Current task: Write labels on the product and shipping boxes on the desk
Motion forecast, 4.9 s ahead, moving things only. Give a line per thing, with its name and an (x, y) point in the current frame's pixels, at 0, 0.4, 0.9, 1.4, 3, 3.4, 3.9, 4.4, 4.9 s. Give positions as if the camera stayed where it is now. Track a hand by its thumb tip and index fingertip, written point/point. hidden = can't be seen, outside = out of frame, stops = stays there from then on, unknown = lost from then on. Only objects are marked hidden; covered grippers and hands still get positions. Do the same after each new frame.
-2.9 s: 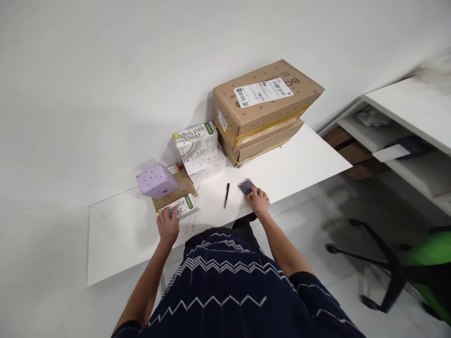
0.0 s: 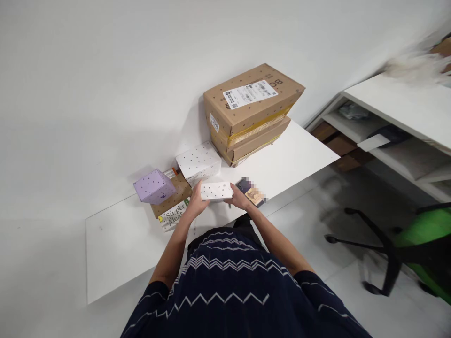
black pen: (230, 205) (236, 191) (235, 193) (245, 197) (243, 204) (248, 195) (247, 191) (245, 193) (241, 197)
left hand: (210, 200)/(202, 179) (207, 200)/(203, 183) (210, 202)/(200, 183) (212, 200)/(201, 182) (216, 212)/(217, 204) (217, 211)/(219, 204) (211, 199)/(212, 190) (214, 205)/(207, 190) (227, 196)/(227, 193)
right hand: (225, 199)/(225, 183) (241, 198)/(241, 193) (238, 203)/(237, 202) (237, 192)/(235, 193) (243, 209)/(237, 201) (244, 196)/(237, 193) (241, 189)/(234, 185) unknown

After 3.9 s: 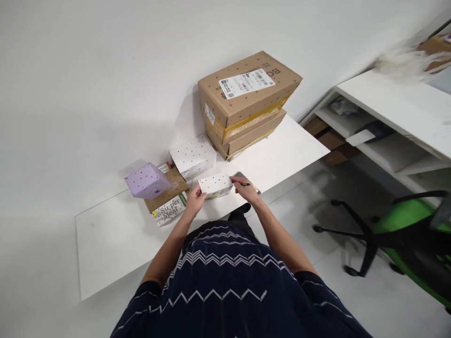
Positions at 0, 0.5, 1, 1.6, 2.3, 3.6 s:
black pen: (243, 184) (241, 183) (238, 182) (237, 182) (235, 182) (231, 198)
left hand: (206, 193)/(207, 185) (208, 199)/(202, 185) (222, 190)/(222, 188) stops

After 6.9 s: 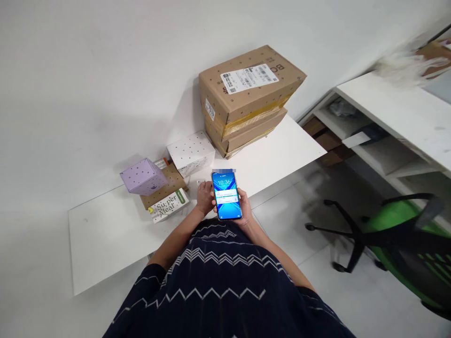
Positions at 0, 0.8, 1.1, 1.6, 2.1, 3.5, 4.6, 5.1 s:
white Super Meal avocado box: (206, 182) (214, 184) (213, 185) (207, 188) (211, 204) (140, 189) (143, 188) (143, 188)
white Super Meal avocado box: (191, 152) (191, 152) (191, 152) (191, 152) (191, 152) (191, 152) (200, 166) (204, 169)
black pen: hidden (227, 197) (227, 197) (227, 197) (227, 197) (227, 197) (223, 185) (236, 174)
smartphone with illustrated case: (227, 194) (240, 182) (239, 182) (245, 183) stops
left hand: (219, 189)/(218, 186) (219, 189)/(219, 186) (218, 190)/(219, 187) (212, 196)/(209, 184) (210, 215)/(193, 182) (171, 185)/(168, 174) (186, 176)/(175, 162) unknown
right hand: (234, 188)/(216, 189) (236, 186)/(242, 177) (237, 183)/(242, 177) (222, 192)/(214, 176) (237, 203)/(229, 178) (213, 184)/(212, 176) (223, 190)/(223, 186) (230, 168)/(229, 173)

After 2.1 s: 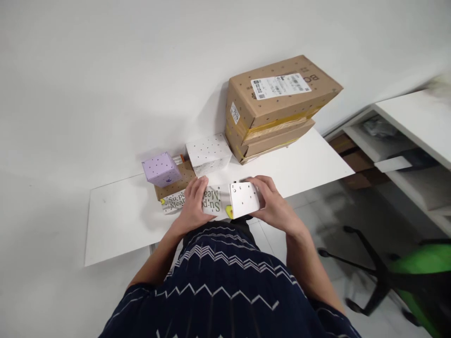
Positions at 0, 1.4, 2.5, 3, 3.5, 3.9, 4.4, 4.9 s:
white Super Meal avocado box: (224, 201) (157, 177) stops
white Super Meal avocado box: (209, 153) (209, 153) (215, 165) (219, 168) (232, 186) (230, 190) (228, 189) (231, 181)
black pen: (237, 200) (237, 200) (234, 188) (250, 178) (254, 199) (257, 204) (256, 195) (257, 200)
left hand: (220, 213)/(208, 178) (185, 179)/(184, 168) (199, 173)/(191, 158) unknown
right hand: (248, 206)/(244, 180) (225, 185)/(225, 177) (233, 193)/(234, 189) (245, 172)/(242, 177) (254, 197)/(245, 205) (247, 197)/(248, 204) (246, 191)/(247, 192) (247, 201)/(247, 195)

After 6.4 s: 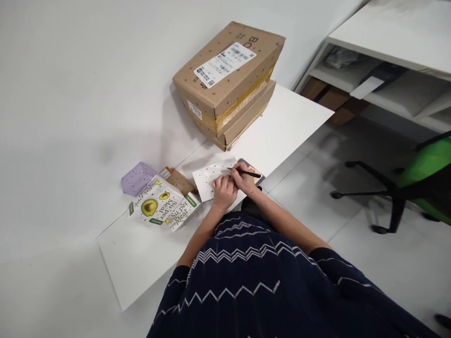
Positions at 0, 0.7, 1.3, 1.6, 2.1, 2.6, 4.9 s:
smartphone with illustrated case: (251, 173) (251, 173) (251, 173) (251, 173) (251, 173) (248, 169) (223, 196)
right hand: (233, 169)/(232, 170) (231, 169)/(230, 170) (231, 169)/(229, 171) (231, 169)/(231, 170) (250, 185)/(249, 185) (246, 181)/(249, 172) (236, 181)/(218, 190)

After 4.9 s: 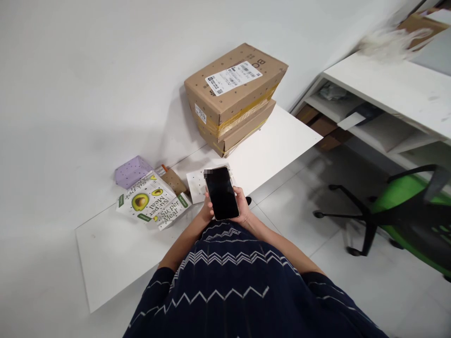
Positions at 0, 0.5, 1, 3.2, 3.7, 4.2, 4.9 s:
smartphone with illustrated case: (221, 192) (223, 192) (232, 188) hidden hidden hidden hidden
dotted brown shipping box with label and yellow tape: hidden hidden hidden (209, 170) (220, 179) (220, 184) (218, 184)
right hand: (230, 186)/(212, 192) (230, 185)/(212, 189) (241, 182)/(222, 182) (271, 168)/(257, 172) (249, 177)/(245, 174) (249, 179)/(247, 180) (250, 174)/(245, 172)

